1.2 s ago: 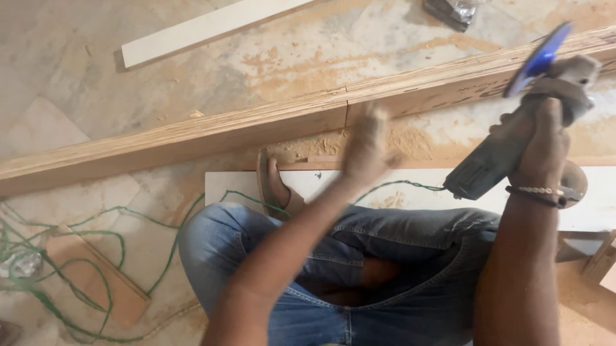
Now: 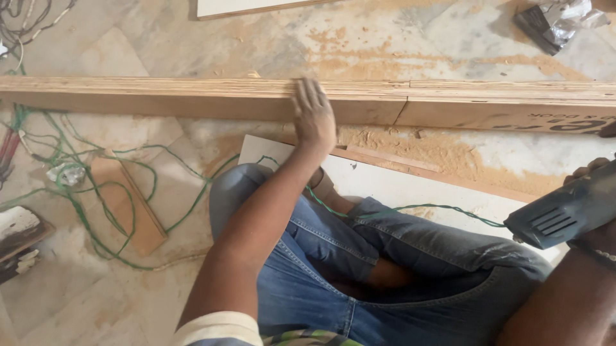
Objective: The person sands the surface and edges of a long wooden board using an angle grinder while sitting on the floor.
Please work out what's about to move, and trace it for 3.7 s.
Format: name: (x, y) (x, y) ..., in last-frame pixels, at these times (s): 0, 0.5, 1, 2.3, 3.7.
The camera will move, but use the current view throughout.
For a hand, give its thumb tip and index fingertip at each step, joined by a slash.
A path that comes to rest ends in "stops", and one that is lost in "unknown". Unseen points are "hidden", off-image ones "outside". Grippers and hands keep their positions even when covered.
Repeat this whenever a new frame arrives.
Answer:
angle grinder with sanding disc: (573, 207) (570, 211) (604, 246) outside outside
long wooden plywood board: (424, 104) (424, 104) (409, 101) (361, 123) (470, 96)
left hand: (317, 106)/(313, 76) (318, 114)/(304, 81) (494, 81)/(500, 73) (518, 117)/(506, 86) (534, 97)/(517, 76)
right hand: outside/(599, 180) outside outside outside outside

